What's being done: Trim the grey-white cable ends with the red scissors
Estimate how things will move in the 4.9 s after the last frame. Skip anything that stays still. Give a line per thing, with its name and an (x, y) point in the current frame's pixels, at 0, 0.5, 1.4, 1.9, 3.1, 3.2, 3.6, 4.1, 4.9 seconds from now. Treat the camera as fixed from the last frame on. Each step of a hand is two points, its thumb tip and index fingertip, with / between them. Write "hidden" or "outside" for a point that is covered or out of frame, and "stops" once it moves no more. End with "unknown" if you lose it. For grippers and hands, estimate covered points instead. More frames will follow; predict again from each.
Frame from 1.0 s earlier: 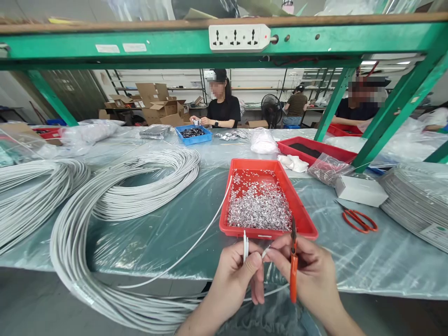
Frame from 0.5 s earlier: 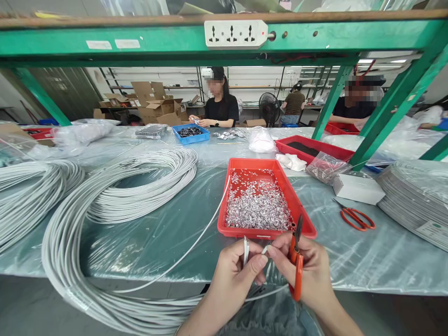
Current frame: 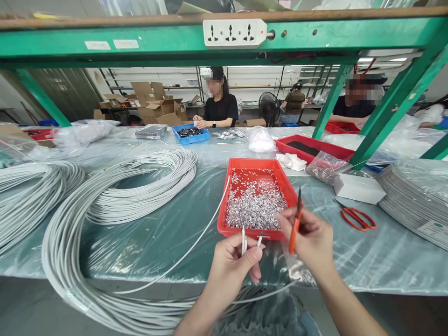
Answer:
red-handled scissors: (296, 222) (278, 219) (292, 271) (294, 262) (299, 248) (299, 213) (286, 215) (282, 277) (290, 280)
bunch of grey-white cable ends: (249, 249) (247, 243) (239, 246) (252, 255) (249, 251) (255, 254) (246, 252) (234, 254) (240, 262)
left hand: (263, 246)/(262, 252) (260, 239)/(258, 247) (245, 245)/(251, 249) (261, 253)/(266, 260) (262, 246)/(260, 253) (263, 250)/(264, 257) (255, 255)/(253, 257) (252, 249)/(243, 259) (248, 255)/(252, 271)
right hand: (277, 216)/(280, 219) (263, 223)/(264, 217) (288, 273)/(280, 257) (265, 251)/(270, 247) (277, 233)/(279, 238) (281, 212)/(284, 216) (280, 221)/(275, 204) (288, 294)/(270, 253) (297, 285)/(274, 251)

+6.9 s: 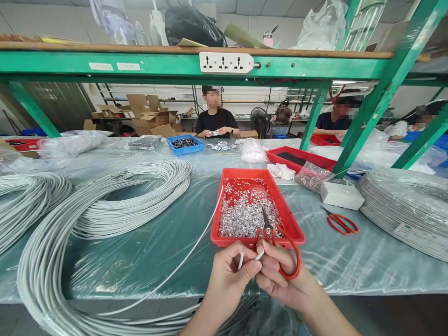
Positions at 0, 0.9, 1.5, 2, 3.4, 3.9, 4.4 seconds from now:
red-handled scissors: (277, 245) (288, 253) (285, 249) (285, 248) (281, 284) (281, 284) (280, 280)
bunch of grey-white cable ends: (249, 261) (243, 259) (247, 259) (246, 257) (239, 256) stops
left hand: (262, 260)/(256, 269) (255, 256)/(254, 265) (257, 255)/(254, 269) (259, 254)/(256, 265) (251, 251)/(251, 257) stops
right hand: (262, 239)/(262, 260) (255, 260)/(261, 260) (258, 261)/(265, 265) (259, 256)/(264, 255) (295, 312)/(275, 267) (285, 298)/(275, 269) (283, 292)/(274, 273)

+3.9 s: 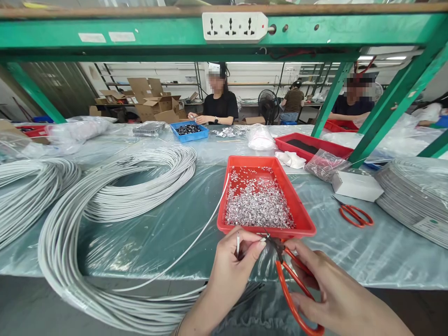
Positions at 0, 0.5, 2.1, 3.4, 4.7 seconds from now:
red-handled scissors: (290, 275) (290, 271) (286, 226) (293, 229) (297, 286)
bunch of grey-white cable ends: (247, 245) (248, 243) (248, 227) (252, 240) (253, 263)
right hand: (294, 289)/(284, 260) (293, 284)/(283, 264) (263, 228)/(262, 224) (275, 230)/(287, 248) (307, 315)/(280, 268)

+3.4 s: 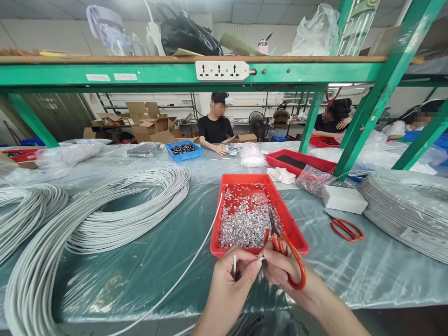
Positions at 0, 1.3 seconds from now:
red-handled scissors: (283, 249) (292, 313)
bunch of grey-white cable ends: (245, 264) (246, 290)
left hand: (259, 260)/(257, 270) (247, 281)/(257, 296)
right hand: (266, 251)/(280, 270) outside/(275, 293)

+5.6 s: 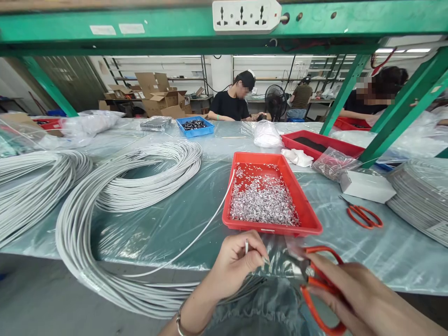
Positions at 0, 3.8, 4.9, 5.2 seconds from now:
red-handled scissors: (316, 285) (288, 240) (299, 248) (297, 251)
bunch of grey-white cable ends: (252, 252) (262, 251) (261, 259) (263, 260)
right hand: (319, 283)/(299, 246) (270, 240)/(270, 258) (268, 250)/(268, 253) (268, 252)/(266, 255)

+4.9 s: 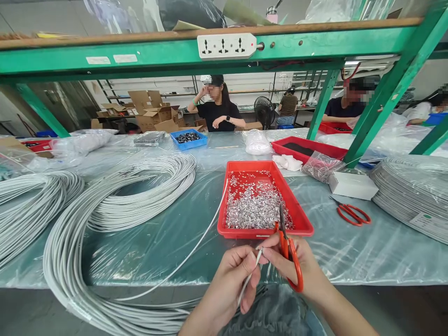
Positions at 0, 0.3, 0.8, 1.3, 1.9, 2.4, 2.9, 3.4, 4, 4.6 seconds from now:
red-handled scissors: (288, 249) (286, 252) (289, 251) (293, 252) (281, 241) (285, 280) (291, 276) (290, 252) (284, 248) (281, 198)
bunch of grey-white cable ends: (255, 264) (256, 265) (255, 265) (259, 264) (259, 257) (251, 253) (236, 257) (256, 261) (260, 267) hidden
left hand: (255, 252)/(262, 265) (258, 255)/(261, 266) (258, 252)/(264, 266) (268, 265)/(266, 273) (262, 257)/(263, 260) (252, 252)/(256, 256) (243, 256)/(249, 262) (260, 260)/(264, 264) (262, 264)/(269, 283) (260, 294)/(265, 282)
right hand: (260, 255)/(261, 257) (260, 256)/(259, 260) (260, 262)/(263, 260) (265, 269)/(274, 263) (268, 240)/(280, 264) (306, 322)/(277, 261) (286, 284)/(276, 253) (261, 255)/(265, 262) (259, 269)/(268, 263) (280, 200)/(281, 199)

